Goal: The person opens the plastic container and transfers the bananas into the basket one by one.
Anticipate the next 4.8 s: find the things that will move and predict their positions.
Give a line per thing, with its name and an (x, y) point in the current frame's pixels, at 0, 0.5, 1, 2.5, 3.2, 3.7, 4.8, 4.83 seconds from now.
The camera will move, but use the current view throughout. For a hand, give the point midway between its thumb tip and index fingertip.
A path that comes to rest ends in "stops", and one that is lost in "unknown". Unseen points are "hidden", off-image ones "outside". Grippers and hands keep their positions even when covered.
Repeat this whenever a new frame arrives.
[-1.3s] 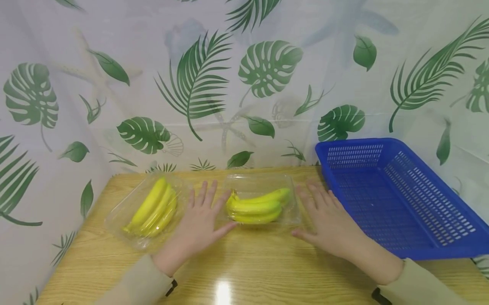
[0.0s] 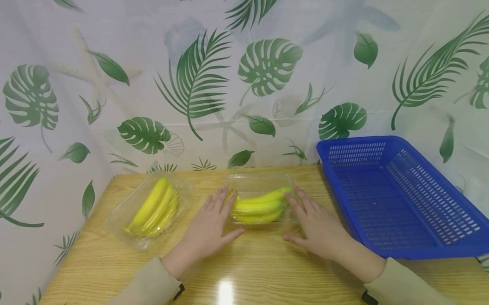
clear plastic container of bananas: (261, 200) (261, 202) (260, 204) (260, 213) (260, 217) stops
left hand: (248, 205) (248, 209) (247, 212) (246, 225) (246, 229) (245, 231) (253, 227) (254, 227)
right hand: (289, 209) (290, 210) (290, 212) (292, 221) (292, 225) (293, 226) (296, 222) (296, 222)

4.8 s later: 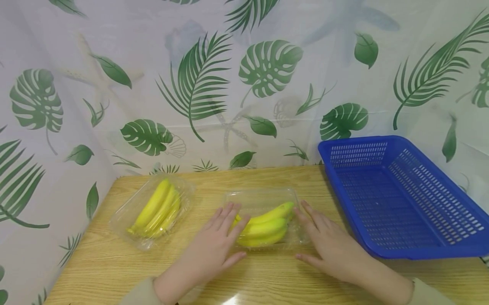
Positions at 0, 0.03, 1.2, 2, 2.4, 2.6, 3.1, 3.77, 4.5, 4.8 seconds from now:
left hand: (255, 227) (256, 227) (289, 228) (300, 227) (305, 227) stops
right hand: (298, 223) (298, 223) (308, 220) (313, 222) (314, 223) (314, 224) (315, 225) (317, 227) (315, 230) (314, 232)

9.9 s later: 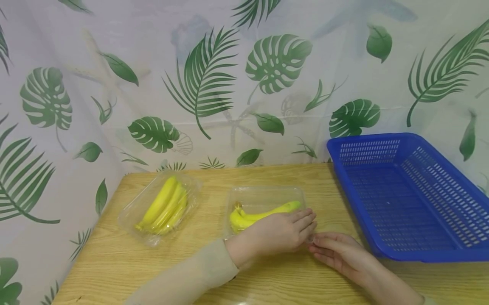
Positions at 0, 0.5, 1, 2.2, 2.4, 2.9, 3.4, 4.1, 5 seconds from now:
left hand: (315, 224) (315, 223) (315, 223) (316, 226) (315, 227) (310, 226) (300, 222) (283, 218) (262, 212)
right hand: (315, 232) (315, 232) (315, 232) (315, 231) (315, 231) (316, 232) (309, 236) (298, 242) (274, 249)

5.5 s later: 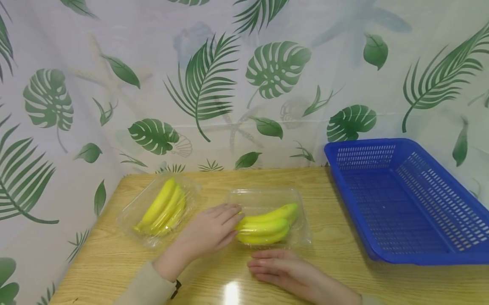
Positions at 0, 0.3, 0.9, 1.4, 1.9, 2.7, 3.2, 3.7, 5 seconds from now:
left hand: (249, 217) (244, 219) (241, 223) (239, 226) (241, 227) stops
right hand: (265, 251) (257, 248) (250, 247) (249, 242) stops

